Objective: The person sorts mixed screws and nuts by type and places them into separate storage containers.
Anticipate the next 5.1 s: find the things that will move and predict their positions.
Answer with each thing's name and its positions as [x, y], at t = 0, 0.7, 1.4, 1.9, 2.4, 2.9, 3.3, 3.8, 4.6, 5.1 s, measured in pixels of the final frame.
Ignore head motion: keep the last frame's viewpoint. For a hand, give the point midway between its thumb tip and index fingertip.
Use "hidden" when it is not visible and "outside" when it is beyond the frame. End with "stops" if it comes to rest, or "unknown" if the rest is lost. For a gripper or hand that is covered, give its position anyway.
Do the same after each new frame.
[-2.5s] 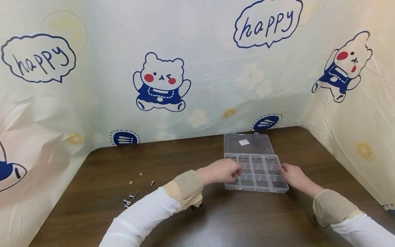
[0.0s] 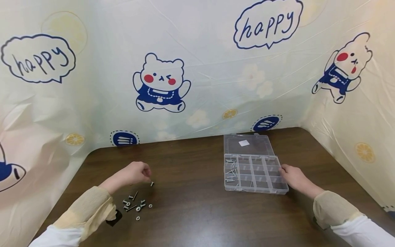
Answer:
long thin screw: [135, 196] [135, 196] [137, 193] [150, 182] [169, 184] [186, 183] [199, 181] [215, 180] [238, 177] [244, 177]
left hand: [143, 181] [129, 191] [131, 193] [142, 182] [160, 183] [178, 182] [190, 180] [207, 178] [231, 177] [238, 177]

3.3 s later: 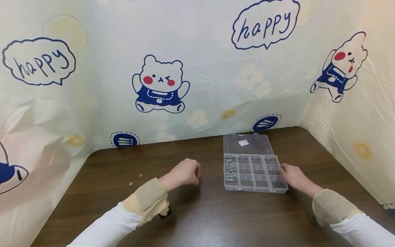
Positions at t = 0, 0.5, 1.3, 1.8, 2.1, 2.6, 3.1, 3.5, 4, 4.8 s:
long thin screw: [199, 181] [215, 180] [238, 176] [244, 176] [244, 176] [250, 183] stops
left hand: [190, 180] [207, 178] [230, 176] [237, 176] [238, 175] [228, 181] [213, 184] [197, 185] [176, 190] [152, 196]

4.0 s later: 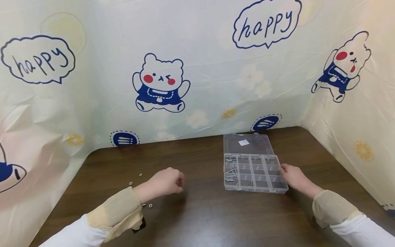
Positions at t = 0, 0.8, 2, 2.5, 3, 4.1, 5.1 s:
long thin screw: [131, 208] [131, 208] [135, 206] [142, 199] [149, 177] [183, 163] [227, 170]
left hand: [176, 190] [152, 196] [126, 208] [134, 202] [143, 178] [177, 163] [219, 173]

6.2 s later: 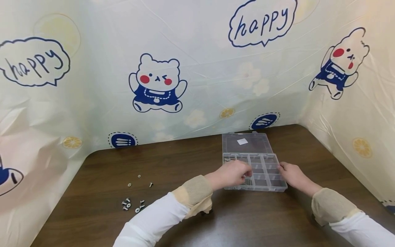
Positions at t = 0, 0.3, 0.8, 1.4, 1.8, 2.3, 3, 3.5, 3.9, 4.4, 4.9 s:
short silver screw: [151, 185] [151, 185] [151, 185] [151, 185] [151, 185] [151, 185] [151, 185] [154, 184] [165, 179] [187, 171] [212, 165]
left hand: [240, 177] [233, 177] [213, 182] [191, 179] [176, 178] [159, 177] [144, 183] [146, 183] [158, 179] [181, 171] [205, 165]

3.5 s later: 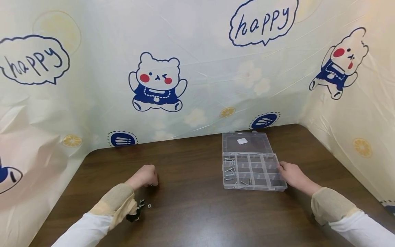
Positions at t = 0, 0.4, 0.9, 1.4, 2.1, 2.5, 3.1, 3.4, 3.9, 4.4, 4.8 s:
short silver screw: [154, 183] [165, 179] [187, 170] [212, 164] [232, 163] [239, 162] [247, 170] stops
left hand: [146, 182] [158, 179] [181, 170] [205, 164] [226, 164] [231, 163] [230, 161] [227, 164] [212, 167] [195, 168] [179, 172]

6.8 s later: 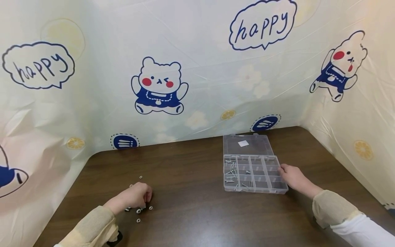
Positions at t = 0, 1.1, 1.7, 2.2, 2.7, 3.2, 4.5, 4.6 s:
short silver screw: [145, 203] [161, 191] [173, 186] [191, 180] [209, 175] [225, 166] [232, 171] [232, 172]
left hand: [138, 203] [156, 193] [167, 188] [186, 183] [204, 177] [220, 168] [224, 172] [222, 173]
right hand: [274, 169] [275, 170] [274, 169] [275, 169] [274, 170] [275, 170] [279, 181] [279, 180]

